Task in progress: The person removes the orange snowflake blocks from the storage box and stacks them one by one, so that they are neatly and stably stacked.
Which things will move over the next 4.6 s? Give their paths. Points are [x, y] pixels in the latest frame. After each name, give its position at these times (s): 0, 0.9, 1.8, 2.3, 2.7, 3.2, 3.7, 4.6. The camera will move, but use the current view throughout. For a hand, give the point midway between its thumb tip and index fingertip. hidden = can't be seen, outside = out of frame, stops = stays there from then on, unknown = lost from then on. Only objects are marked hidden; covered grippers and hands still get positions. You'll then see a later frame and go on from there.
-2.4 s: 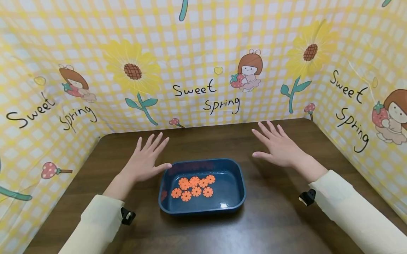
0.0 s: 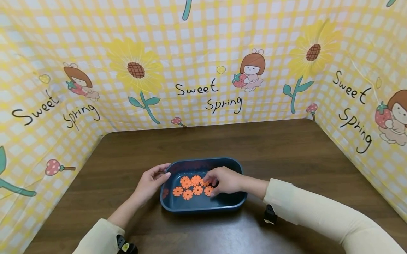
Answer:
orange snowflake block: [209, 191] [209, 191] [207, 190] [210, 179] [219, 166] [239, 147] [250, 146] [255, 149]
right hand: [200, 187] [201, 192] [199, 189] [202, 179] [210, 166] [231, 148] [242, 146] [247, 150]

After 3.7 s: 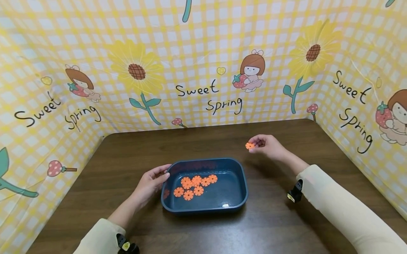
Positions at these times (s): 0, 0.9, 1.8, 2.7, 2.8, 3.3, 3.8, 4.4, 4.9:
orange snowflake block: [250, 146] [255, 149] [256, 152] stops
right hand: [242, 147] [247, 150] [248, 153] [246, 144] [245, 143] [227, 146] [205, 164] [196, 179] [196, 181]

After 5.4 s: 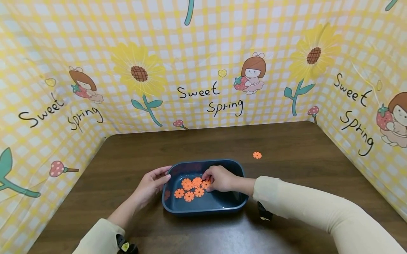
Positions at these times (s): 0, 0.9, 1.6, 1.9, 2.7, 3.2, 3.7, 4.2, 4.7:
orange snowflake block: [206, 184] [206, 181] [216, 170] [226, 159] [253, 147] [258, 153] stops
right hand: [198, 184] [198, 181] [207, 170] [217, 158] [245, 147] [250, 152] stops

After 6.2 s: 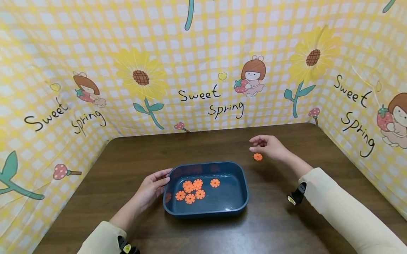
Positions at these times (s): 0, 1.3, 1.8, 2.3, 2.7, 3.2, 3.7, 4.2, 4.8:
right hand: [243, 145] [202, 182] [204, 182] [205, 184] [204, 186] [203, 187] [203, 188] [204, 188] [203, 183]

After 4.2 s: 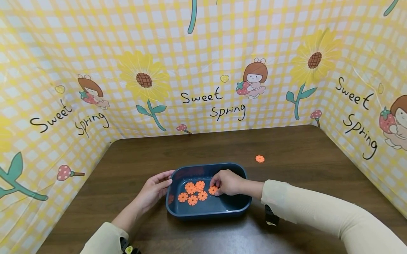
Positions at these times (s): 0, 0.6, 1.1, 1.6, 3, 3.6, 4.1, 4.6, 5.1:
orange snowflake block: [213, 190] [212, 186] [216, 175] [232, 154] [261, 154] [260, 157] stops
right hand: [206, 190] [205, 185] [208, 175] [225, 156] [253, 154] [253, 157] stops

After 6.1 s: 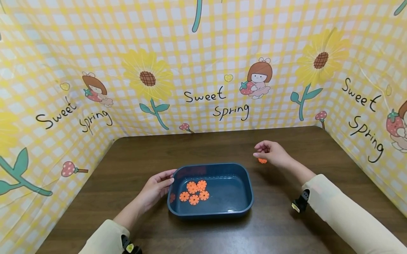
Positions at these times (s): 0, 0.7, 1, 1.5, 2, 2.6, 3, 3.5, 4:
right hand: [247, 151] [221, 158] [210, 168] [199, 182] [196, 191] [196, 195] stops

